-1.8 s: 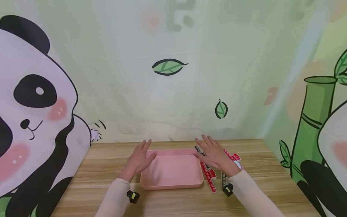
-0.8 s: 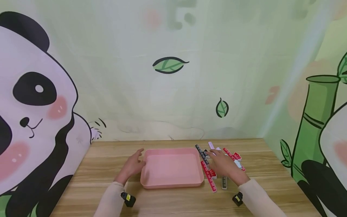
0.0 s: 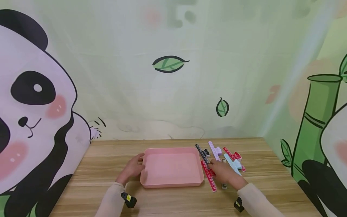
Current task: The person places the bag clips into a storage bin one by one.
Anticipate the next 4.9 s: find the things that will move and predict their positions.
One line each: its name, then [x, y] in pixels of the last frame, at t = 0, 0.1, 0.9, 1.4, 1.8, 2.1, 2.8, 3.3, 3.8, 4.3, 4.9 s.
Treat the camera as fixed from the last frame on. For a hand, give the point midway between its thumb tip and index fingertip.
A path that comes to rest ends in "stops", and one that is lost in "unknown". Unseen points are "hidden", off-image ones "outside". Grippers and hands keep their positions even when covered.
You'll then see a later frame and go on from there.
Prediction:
red bag clip: [209, 176] [209, 176] [209, 174] [212, 166] [211, 161] [207, 158] [190, 153] [179, 154] [168, 158] [159, 164] [152, 170]
right hand: [204, 166] [204, 167] [205, 166] [209, 160] [208, 155] [204, 152] [188, 148] [178, 149] [168, 153] [161, 158] [154, 163]

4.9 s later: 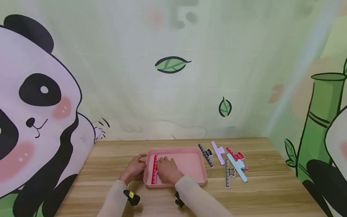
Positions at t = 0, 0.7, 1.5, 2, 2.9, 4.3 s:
right hand: [157, 163] [155, 162] [170, 154] [185, 145] [205, 144] [203, 149]

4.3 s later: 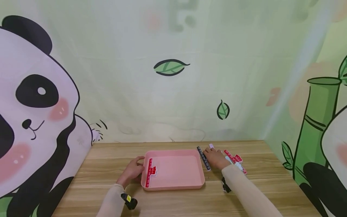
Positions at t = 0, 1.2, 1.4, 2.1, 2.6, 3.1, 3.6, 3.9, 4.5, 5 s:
black bag clip: [204, 158] [207, 151] [205, 150] [192, 151] [180, 157] [171, 163] [165, 169] [161, 171] stops
right hand: [201, 151] [204, 145] [203, 145] [190, 147] [180, 152] [171, 158] [165, 162] [162, 164] [160, 165] [167, 159]

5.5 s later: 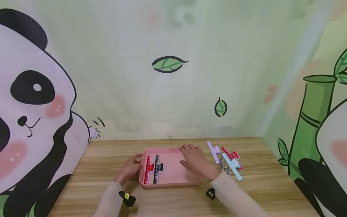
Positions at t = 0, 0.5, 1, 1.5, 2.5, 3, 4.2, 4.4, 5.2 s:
gray bag clip: [224, 169] [224, 169] [224, 169] [224, 169] [224, 169] [223, 172] [222, 168] [220, 165] [206, 157]
right hand: [177, 151] [193, 150] [204, 154] [213, 159] [219, 167] [220, 166] [219, 161] [217, 159] [204, 151]

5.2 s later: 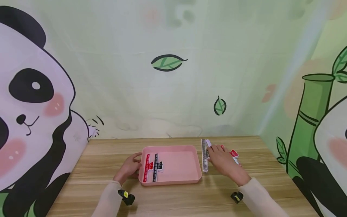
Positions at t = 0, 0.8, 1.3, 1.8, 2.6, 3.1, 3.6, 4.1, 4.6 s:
gray bag clip: [205, 155] [185, 156] [176, 161] [170, 166] [167, 167] stops
right hand: [203, 150] [183, 150] [176, 155] [170, 160] [167, 160] [171, 156] [180, 148] [192, 144] [208, 144]

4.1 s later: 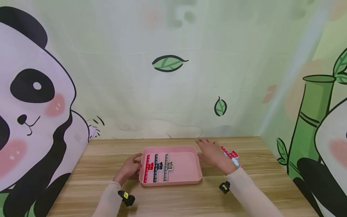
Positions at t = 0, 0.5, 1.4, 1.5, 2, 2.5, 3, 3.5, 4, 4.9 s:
light blue bag clip: [235, 162] [235, 162] [235, 162] [235, 162] [231, 165] [229, 165] [229, 163] [223, 159] [213, 156] [191, 158]
right hand: [193, 144] [209, 144] [222, 152] [224, 154] [224, 156] [224, 158] [224, 158] [219, 154] [210, 151] [190, 152]

